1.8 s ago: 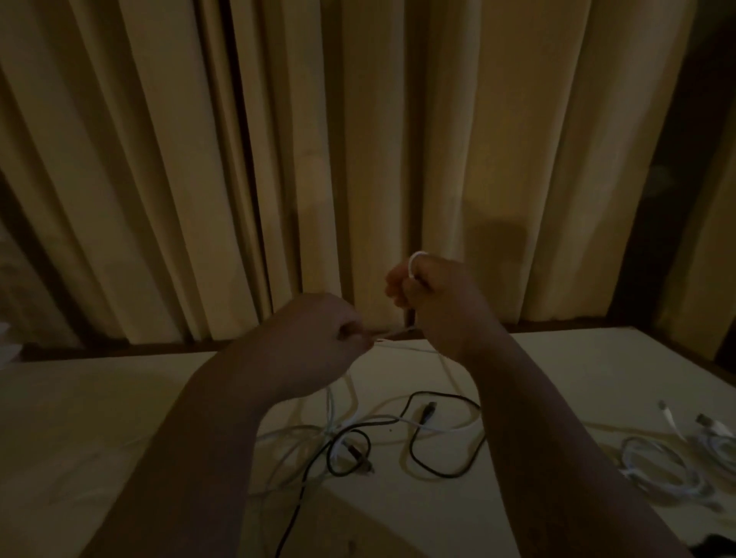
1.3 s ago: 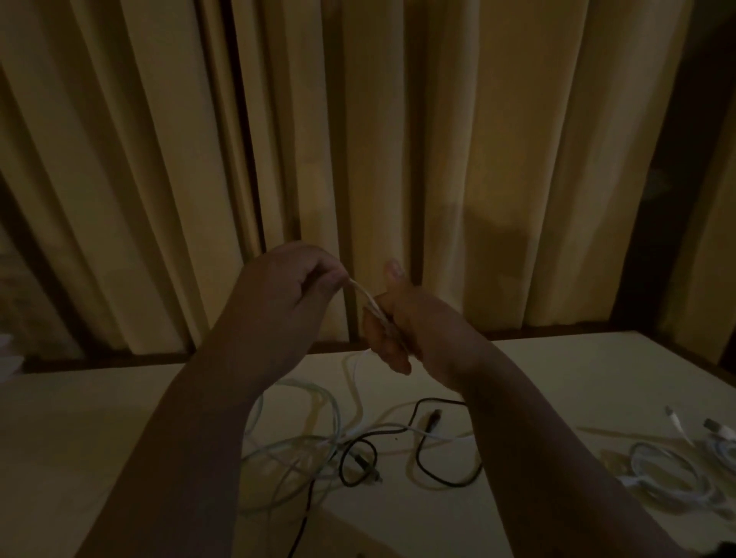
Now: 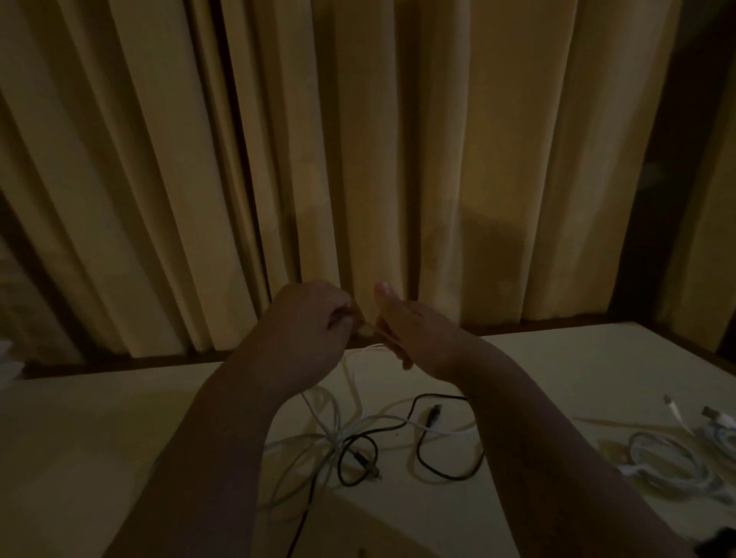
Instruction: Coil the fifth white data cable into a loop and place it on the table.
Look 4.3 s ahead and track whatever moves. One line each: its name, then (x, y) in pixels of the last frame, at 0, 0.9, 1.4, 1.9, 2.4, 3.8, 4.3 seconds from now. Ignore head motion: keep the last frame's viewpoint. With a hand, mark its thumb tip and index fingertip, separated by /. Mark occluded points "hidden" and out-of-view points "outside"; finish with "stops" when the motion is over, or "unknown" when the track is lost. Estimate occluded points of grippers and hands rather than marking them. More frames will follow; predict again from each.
white data cable: (374, 331) (451, 277) (397, 328) (399, 293) (457, 264) (410, 271) (425, 298)
left hand: (356, 313)/(360, 323) (399, 329)/(410, 352) (376, 306)/(381, 321) (383, 289)/(384, 328) (413, 336)/(418, 369) (386, 305)/(410, 328) (387, 322)/(396, 344)
right hand: (376, 279)/(377, 343) (533, 229)/(468, 246) (404, 276)/(408, 342) (448, 231)/(442, 294) (549, 216)/(479, 232) (503, 230)/(458, 257) (435, 238)/(405, 280)

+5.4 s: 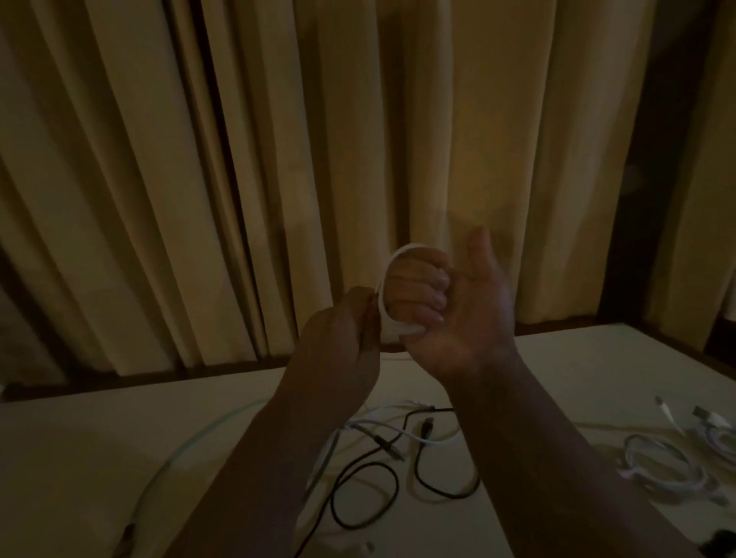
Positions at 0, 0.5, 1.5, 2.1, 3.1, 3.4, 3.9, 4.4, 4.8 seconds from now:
white data cable: (386, 288) (401, 312) (376, 337) (373, 336) (373, 317) (376, 327) (380, 330) (371, 311) (352, 297)
left hand: (379, 303)/(382, 313) (384, 344)/(396, 354) (370, 307)/(380, 329) (348, 301)/(370, 316) (363, 302)/(358, 289) (368, 298)/(380, 299) (342, 307)/(348, 311) (325, 293)/(337, 291) (321, 286)/(335, 277)
right hand: (471, 224)/(438, 266) (411, 256)/(381, 280) (379, 315)/(395, 337) (375, 292)/(368, 327) (383, 277)/(377, 314) (385, 281)/(379, 313) (392, 288)/(395, 323) (392, 289)/(382, 318) (376, 281)/(360, 307)

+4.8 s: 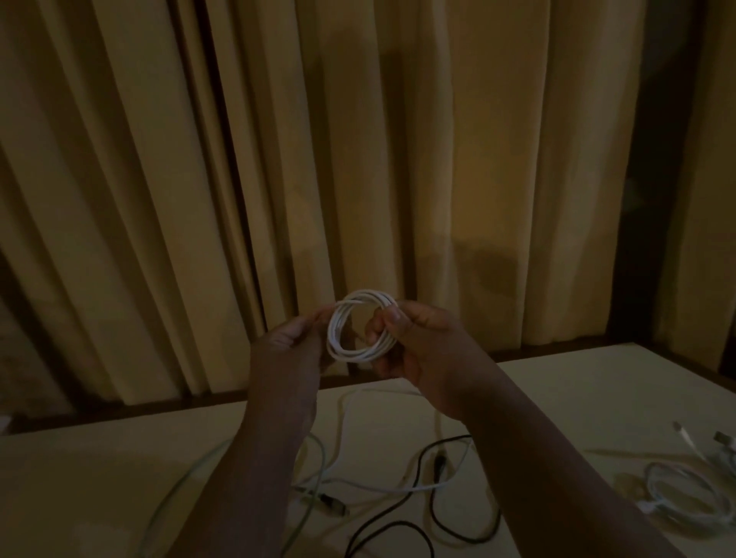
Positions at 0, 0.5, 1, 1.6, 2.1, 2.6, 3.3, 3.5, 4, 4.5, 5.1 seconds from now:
white data cable: (362, 326) (364, 330) (358, 336) (377, 334) (372, 342) (373, 310) (353, 312) (349, 318) (349, 329) (345, 339) (353, 327)
left hand: (331, 315)/(344, 306) (344, 319)/(361, 321) (336, 320)/(356, 322) (362, 342)/(371, 321) (327, 335)/(340, 325) (330, 320)/(331, 317) (325, 309)/(343, 317) (339, 321)/(354, 325) (329, 329)/(354, 326) (330, 332)/(355, 334) (344, 329)/(346, 324)
right hand: (386, 310)/(371, 336) (380, 314)/(368, 341) (374, 321)/(377, 340) (388, 318)/(393, 334) (394, 333)/(403, 349) (396, 316)/(384, 325) (376, 321)/(367, 338) (367, 326)/(363, 344) (360, 338)/(357, 351) (359, 347)/(351, 349) (377, 329)/(367, 324)

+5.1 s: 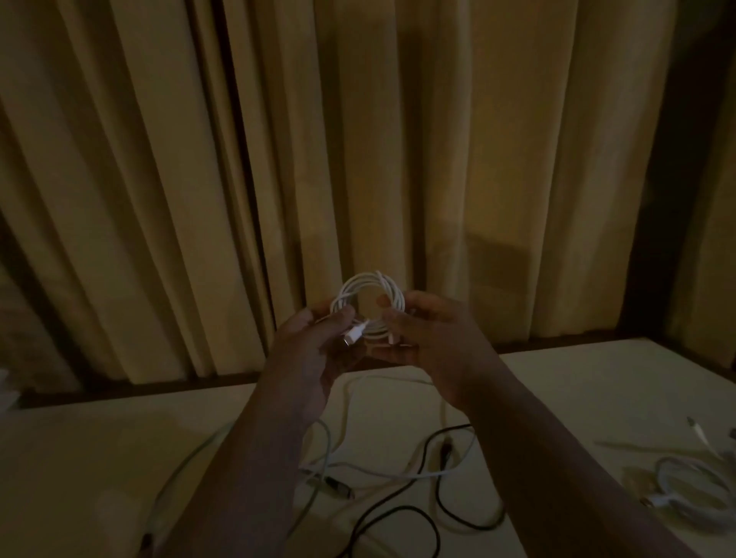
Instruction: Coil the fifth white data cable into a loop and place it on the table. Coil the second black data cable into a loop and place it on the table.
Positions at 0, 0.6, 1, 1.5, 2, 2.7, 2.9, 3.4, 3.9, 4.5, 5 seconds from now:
white data cable: (368, 307) (409, 325) (562, 429) (614, 520) (625, 526) (637, 526) stops
black data cable: (409, 486) (409, 486) (409, 486) (409, 486) (409, 486) (409, 486) (409, 486) (353, 429) (379, 364) (337, 322) (355, 324)
left hand: (355, 311)/(356, 307) (391, 328)/(392, 331) (522, 415)/(502, 405) (557, 504)/(572, 492) (574, 515)/(585, 485) (523, 518)/(534, 498) outside/(448, 505) (361, 533)/(352, 480) (375, 414)/(402, 422) (297, 325)/(301, 347) (332, 334)/(330, 318)
right hand: (388, 313)/(378, 308) (432, 321)/(444, 315) (593, 407)/(602, 402) (649, 515)/(658, 521) (658, 543)/(675, 526) (591, 504)/(586, 484) (491, 537)/(481, 504) (425, 463)/(411, 475) (417, 316)/(411, 313) (420, 408)/(418, 414) (388, 350)/(379, 363)

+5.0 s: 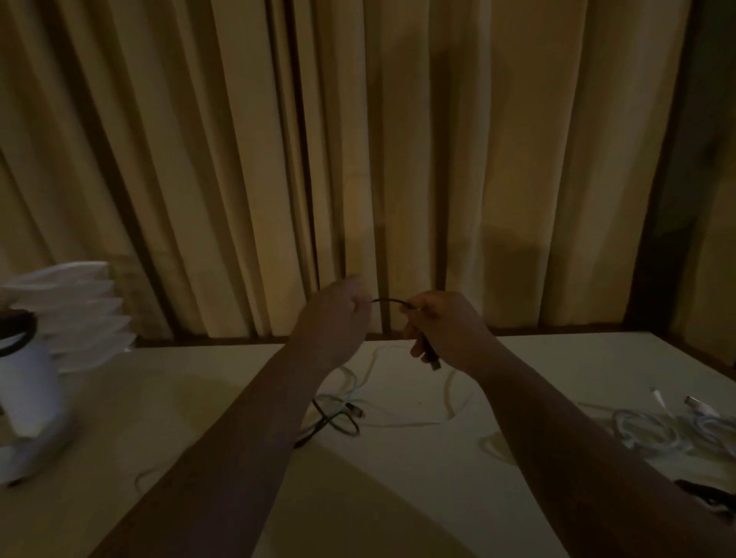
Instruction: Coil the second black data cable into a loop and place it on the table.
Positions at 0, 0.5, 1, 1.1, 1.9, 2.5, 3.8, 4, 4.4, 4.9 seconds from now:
black data cable: (385, 301) (337, 312) (372, 298) (379, 297) (399, 288) (373, 268) (413, 285) (412, 288) (417, 275) (443, 261)
left hand: (367, 292)/(366, 284) (372, 296)/(380, 304) (364, 278)/(376, 287) (380, 296)/(385, 308) (412, 312)/(420, 327) (362, 263)/(375, 280) (408, 311)/(407, 322) (406, 309)/(409, 315) (409, 285)/(416, 299) (439, 309)/(448, 321)
right hand: (406, 307)/(399, 316) (399, 295)/(395, 303) (386, 307)/(376, 309) (391, 290)/(383, 289) (432, 279)/(417, 283) (410, 262)/(414, 305) (420, 269)/(417, 310) (411, 279)/(419, 335) (440, 242)/(432, 297) (526, 231)/(469, 241)

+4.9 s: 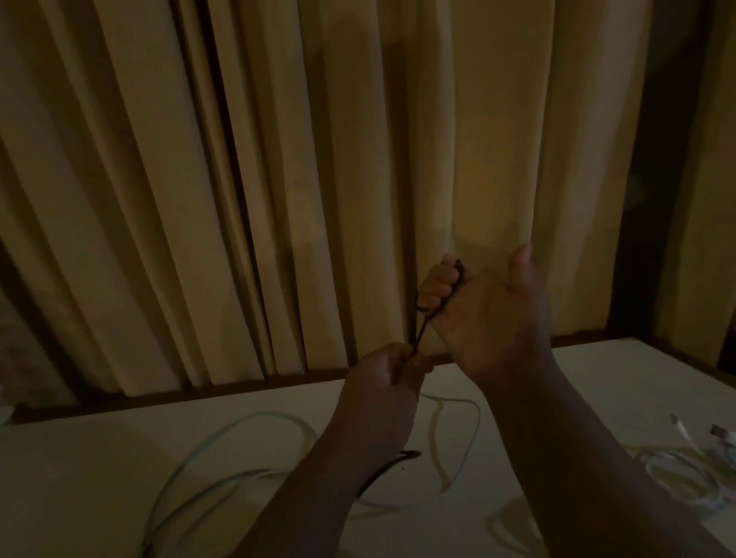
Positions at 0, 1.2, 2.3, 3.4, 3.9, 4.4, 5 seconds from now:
black data cable: (435, 308) (392, 346) (386, 368) (389, 362) (385, 353) (389, 353) (380, 350)
left hand: (420, 353)/(434, 369) (371, 322)/(370, 356) (378, 358)/(357, 380) (353, 325)/(370, 339) (353, 324)/(373, 331) (356, 324)/(373, 329) (350, 337)/(364, 333)
right hand: (524, 244)/(453, 261) (431, 259)/(420, 324) (385, 309)/(382, 360) (389, 325)/(386, 347) (388, 314)/(378, 343) (389, 313)/(378, 341) (378, 310)/(370, 335)

